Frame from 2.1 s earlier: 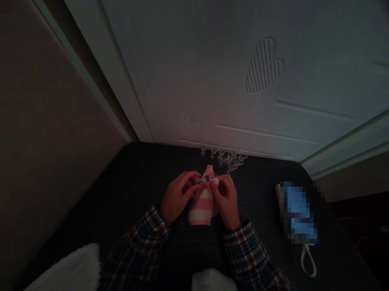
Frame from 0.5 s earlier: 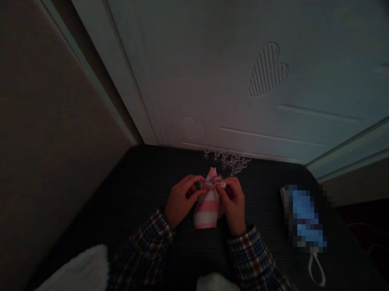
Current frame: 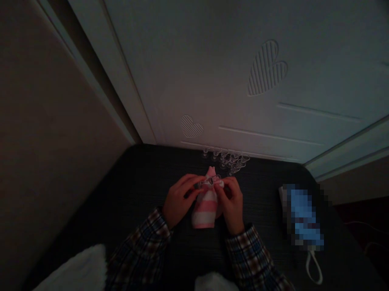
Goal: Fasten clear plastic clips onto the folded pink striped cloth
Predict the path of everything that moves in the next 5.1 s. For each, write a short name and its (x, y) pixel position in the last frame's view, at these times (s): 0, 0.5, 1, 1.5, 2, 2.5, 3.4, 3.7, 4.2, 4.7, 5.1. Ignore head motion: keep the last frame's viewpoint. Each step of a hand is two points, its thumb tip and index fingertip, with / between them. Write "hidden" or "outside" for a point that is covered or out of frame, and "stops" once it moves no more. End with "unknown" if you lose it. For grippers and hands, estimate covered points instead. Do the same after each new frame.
left hand: (203, 188)/(207, 179) (205, 188)/(206, 177) (203, 185)/(204, 187) (207, 189)/(207, 178) (203, 186)/(206, 181) (202, 184)/(205, 176) (201, 184)/(204, 174) (196, 178)/(202, 181) (200, 182)/(204, 178) stops
right hand: (219, 185)/(218, 186) (220, 186)/(219, 188) (218, 188)/(216, 184) (220, 186)/(217, 186) (217, 187)/(215, 185) (215, 188)/(212, 185) (216, 188)/(212, 184) (215, 190)/(210, 185) (216, 188)/(212, 186) (216, 188)/(211, 183) (214, 188)/(211, 186)

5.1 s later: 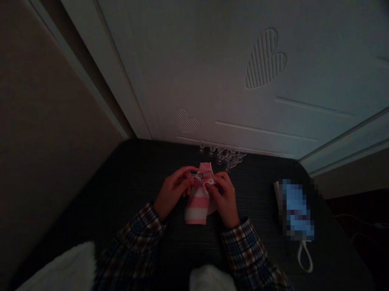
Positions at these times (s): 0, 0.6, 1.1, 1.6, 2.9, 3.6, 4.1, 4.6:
left hand: (194, 179)/(198, 172) (193, 177)/(198, 173) (192, 177)/(196, 172) (194, 181)/(199, 178) (190, 176)/(195, 168) (191, 177)/(196, 166) (198, 186)/(202, 175) (196, 181)/(200, 173)

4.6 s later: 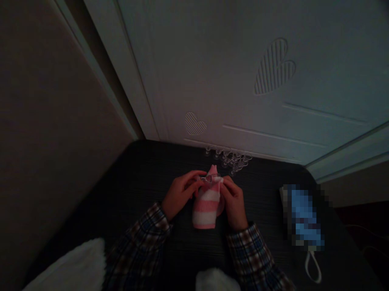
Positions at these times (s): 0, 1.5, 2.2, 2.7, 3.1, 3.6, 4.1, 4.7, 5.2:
left hand: (203, 183)/(206, 175) (199, 181)/(205, 172) (202, 183)/(205, 173) (202, 183)/(204, 178) (203, 184)/(204, 180) (201, 183)/(202, 179) (204, 185)/(204, 179) (200, 181)/(203, 186) (205, 187)/(208, 176)
right hand: (220, 185)/(214, 183) (214, 187)/(208, 183) (217, 188)/(211, 181) (214, 188)/(207, 183) (215, 189)/(210, 184) (212, 189)/(207, 182) (215, 187)/(212, 187) (216, 188)/(213, 190) (222, 184)/(219, 186)

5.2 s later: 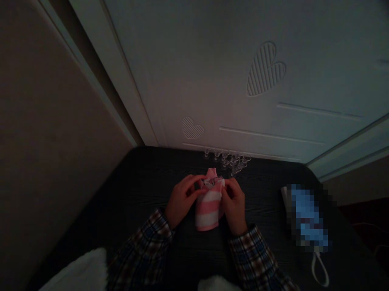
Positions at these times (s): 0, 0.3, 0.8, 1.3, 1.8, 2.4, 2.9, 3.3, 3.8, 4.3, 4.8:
left hand: (205, 190)/(207, 179) (207, 193)/(207, 184) (203, 185)/(205, 188) (207, 190)/(207, 183) (203, 185)/(203, 193) (206, 188)/(206, 178) (205, 187)/(206, 182) (204, 186)/(206, 183) (203, 186)/(206, 180) (200, 183)/(204, 179) (207, 190)/(208, 175)

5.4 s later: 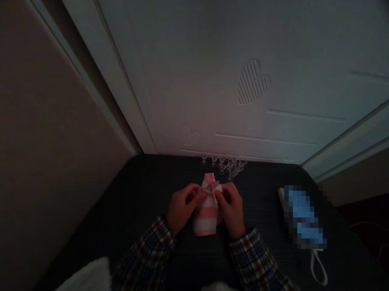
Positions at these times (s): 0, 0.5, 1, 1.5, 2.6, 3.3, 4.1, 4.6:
left hand: (204, 196)/(204, 194) (204, 195)/(204, 184) (204, 196)/(204, 186) (205, 198)/(205, 189) (205, 196)/(205, 181) (203, 193)/(203, 198) (205, 195)/(205, 186) (205, 195)/(206, 195)

